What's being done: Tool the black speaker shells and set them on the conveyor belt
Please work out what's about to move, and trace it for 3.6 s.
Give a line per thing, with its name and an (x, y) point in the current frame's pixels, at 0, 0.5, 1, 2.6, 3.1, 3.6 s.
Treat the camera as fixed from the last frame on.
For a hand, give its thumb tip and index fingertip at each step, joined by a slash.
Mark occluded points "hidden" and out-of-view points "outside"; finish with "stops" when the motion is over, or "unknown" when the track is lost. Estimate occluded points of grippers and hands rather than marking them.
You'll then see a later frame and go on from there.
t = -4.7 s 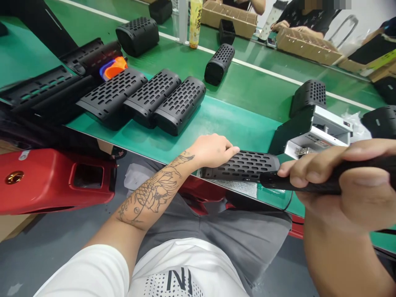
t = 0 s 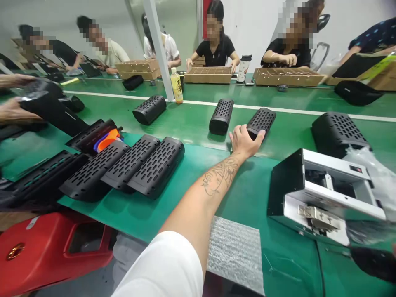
black perforated speaker shell: (261, 122) (262, 142) stops
black perforated speaker shell: (222, 116) (217, 121) (220, 252) (220, 251) (219, 252) (214, 257)
left hand: (263, 133)/(245, 123) (223, 139)/(198, 130) (189, 263)/(194, 220) (195, 264)/(187, 213) (198, 268)/(188, 214) (198, 274)/(191, 219)

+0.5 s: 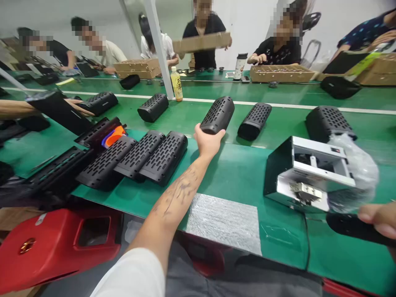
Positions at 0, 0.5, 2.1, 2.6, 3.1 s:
black electric screwdriver: hidden outside hidden (383, 205) hidden
black perforated speaker shell: (218, 115) (223, 232) (218, 229) (215, 231) (203, 241)
left hand: (224, 131)/(200, 124) (198, 235)/(201, 199) (202, 237)/(195, 193) (205, 240)/(196, 193) (206, 242)/(199, 196)

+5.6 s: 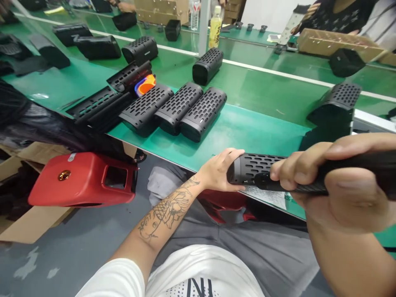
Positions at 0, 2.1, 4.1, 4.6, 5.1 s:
black electric screwdriver: (331, 175) outside hidden outside outside
left hand: (244, 191)/(244, 152) (276, 191)/(276, 151) (271, 162)/(253, 161) stops
right hand: (331, 183)/(324, 164) outside unknown

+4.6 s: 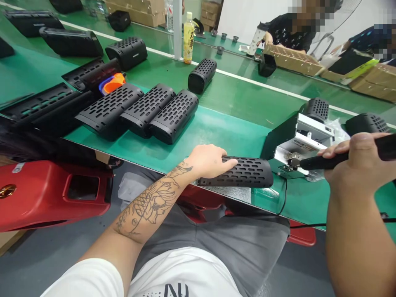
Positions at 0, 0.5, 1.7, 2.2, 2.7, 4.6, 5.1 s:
black electric screwdriver: (350, 155) (317, 188) hidden hidden (260, 181) hidden hidden
black perforated speaker shell: (236, 172) (233, 173) (233, 173) (234, 173) (225, 174) (269, 99) (269, 99)
black perforated speaker shell: (202, 75) (202, 75) (202, 75) (202, 75) (202, 75) (202, 75) (269, 65)
left hand: (237, 162)/(224, 162) (238, 161)/(224, 162) (238, 161)/(225, 163) (231, 161)/(226, 161) (227, 165)/(228, 159) (254, 98)/(241, 84) (231, 111)/(209, 95)
right hand: (352, 136)/(353, 142) (376, 199)/(343, 174) unknown

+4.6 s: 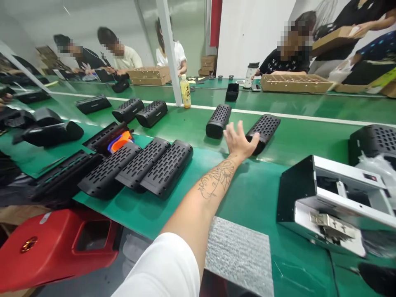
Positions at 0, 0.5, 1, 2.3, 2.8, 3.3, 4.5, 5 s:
black perforated speaker shell: (218, 120) (225, 137) (228, 243) (229, 247) (236, 245) (235, 244) (238, 246) (242, 249)
left hand: (254, 135)/(237, 123) (226, 158)/(202, 143) (195, 264)/(199, 215) (196, 265)/(201, 217) (203, 267)/(200, 214) (205, 270)/(202, 215) (208, 271)/(204, 219) (215, 275)/(208, 221)

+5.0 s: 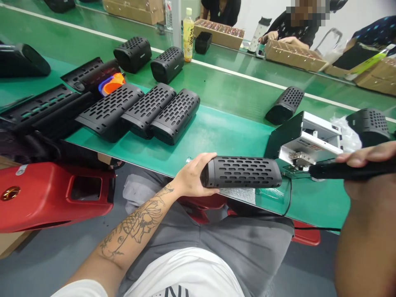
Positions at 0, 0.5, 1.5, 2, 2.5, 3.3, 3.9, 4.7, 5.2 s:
black electric screwdriver: hidden (263, 183) (337, 166) (380, 155) (361, 193) (340, 177) (341, 176) (385, 178) (370, 154)
black perforated speaker shell: (241, 172) (235, 173) (232, 178) (251, 182) (237, 169) (237, 169) (237, 168) (234, 169) (242, 171)
left hand: (218, 191)/(218, 154) (220, 192)/(219, 155) (229, 218)/(213, 186) (241, 193)/(259, 170) (240, 188)/(248, 154) (239, 185)/(248, 154) (234, 188)/(247, 154) (235, 185)/(245, 154) (248, 163)/(240, 148)

